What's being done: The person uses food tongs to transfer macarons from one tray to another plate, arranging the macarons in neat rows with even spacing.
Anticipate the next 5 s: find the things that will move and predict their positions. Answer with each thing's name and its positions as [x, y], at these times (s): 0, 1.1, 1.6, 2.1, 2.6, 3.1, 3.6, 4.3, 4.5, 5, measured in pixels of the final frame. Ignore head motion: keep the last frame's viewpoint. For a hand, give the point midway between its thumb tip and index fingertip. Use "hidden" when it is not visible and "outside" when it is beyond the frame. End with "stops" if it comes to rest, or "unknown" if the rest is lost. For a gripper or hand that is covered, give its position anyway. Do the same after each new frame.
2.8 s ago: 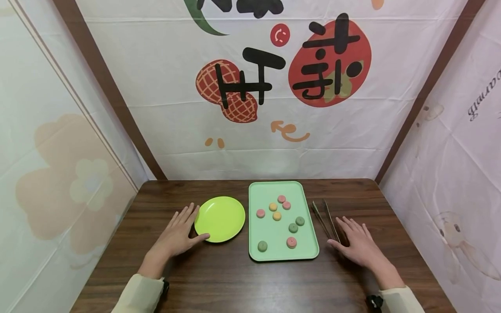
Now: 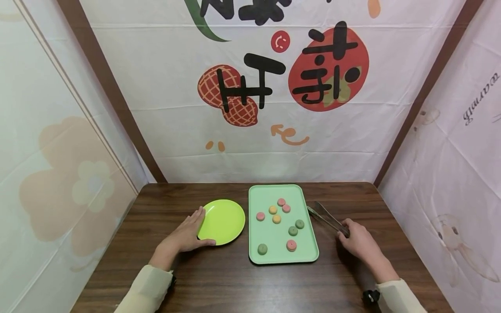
metal food tongs: [330, 220] [329, 207] [317, 203] [306, 203] [298, 203] [296, 204] [295, 204] [294, 203] stops
right hand: [330, 229] [327, 214] [315, 211] [304, 209] [296, 209] [294, 209] [293, 209] [291, 208] stops

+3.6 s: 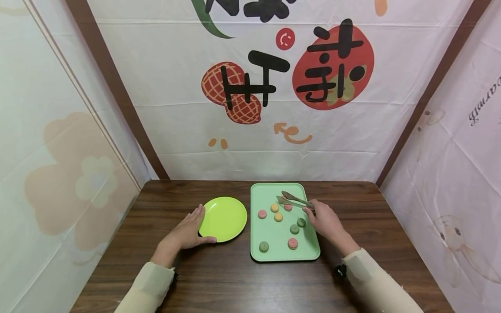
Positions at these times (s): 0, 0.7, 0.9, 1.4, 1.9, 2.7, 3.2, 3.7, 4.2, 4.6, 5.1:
metal food tongs: [297, 203] [296, 201] [295, 201] [293, 201] [286, 200] [274, 203] [266, 203] [256, 206] [247, 207] [241, 207] [236, 207]
pink macaron: [283, 200] [282, 199] [281, 198] [279, 197] [272, 197] [261, 199] [251, 200] [241, 203] [232, 207] [226, 208] [221, 208]
right hand: [295, 207] [293, 206] [293, 206] [290, 207] [285, 207] [273, 210] [265, 211] [256, 210] [246, 214] [241, 213] [236, 211]

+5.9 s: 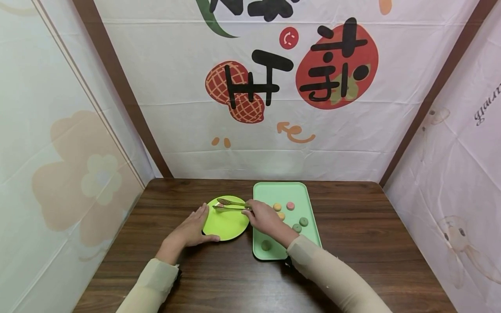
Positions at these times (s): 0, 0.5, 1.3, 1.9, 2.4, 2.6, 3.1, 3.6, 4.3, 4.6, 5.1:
metal food tongs: [235, 206] [235, 207] [237, 204] [248, 200] [260, 199] [264, 200] [275, 202] [285, 204] [291, 208] stops
right hand: [234, 210] [233, 211] [235, 208] [247, 204] [259, 206] [263, 207] [273, 209] [282, 211] [289, 215] stops

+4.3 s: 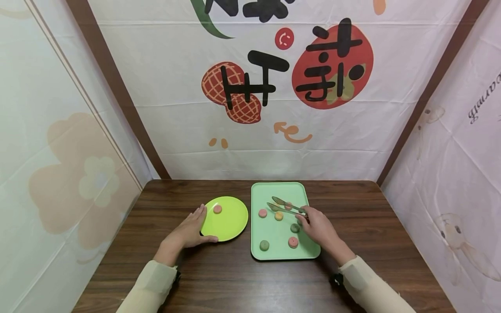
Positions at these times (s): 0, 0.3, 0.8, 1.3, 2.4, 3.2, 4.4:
metal food tongs: [289, 208] [290, 208] [290, 209] [290, 209] [284, 208] [276, 207] [260, 208]
yellow macaron: [275, 207] [275, 207] [275, 207] [275, 206] [270, 205] [261, 205] [245, 205]
right hand: [287, 215] [288, 216] [288, 216] [288, 217] [283, 215] [274, 213] [260, 214]

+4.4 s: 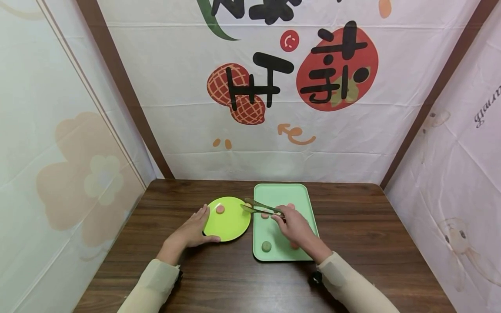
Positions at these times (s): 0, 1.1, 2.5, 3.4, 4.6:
metal food tongs: [263, 209] [251, 208] [245, 209] [245, 209] [265, 207]
yellow macaron: [248, 206] [236, 207] [230, 210] stops
right hand: [262, 215] [250, 214] [243, 213] [243, 213] [265, 214]

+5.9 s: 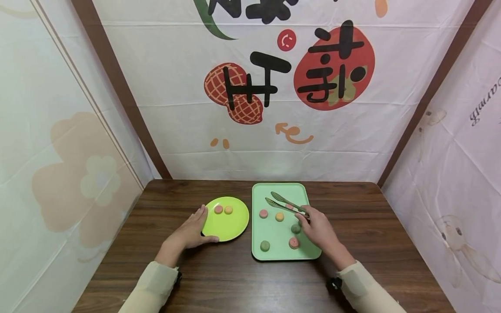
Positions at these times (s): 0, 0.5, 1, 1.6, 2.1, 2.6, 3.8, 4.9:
metal food tongs: [287, 204] [296, 206] [302, 207] [304, 208] [304, 208] [303, 207] [287, 206] [270, 208]
pink macaron: [289, 207] [289, 207] [289, 207] [289, 207] [289, 206] [288, 204] [272, 203] [255, 204]
right hand: [286, 213] [294, 214] [301, 213] [303, 214] [303, 215] [301, 214] [286, 212] [270, 215]

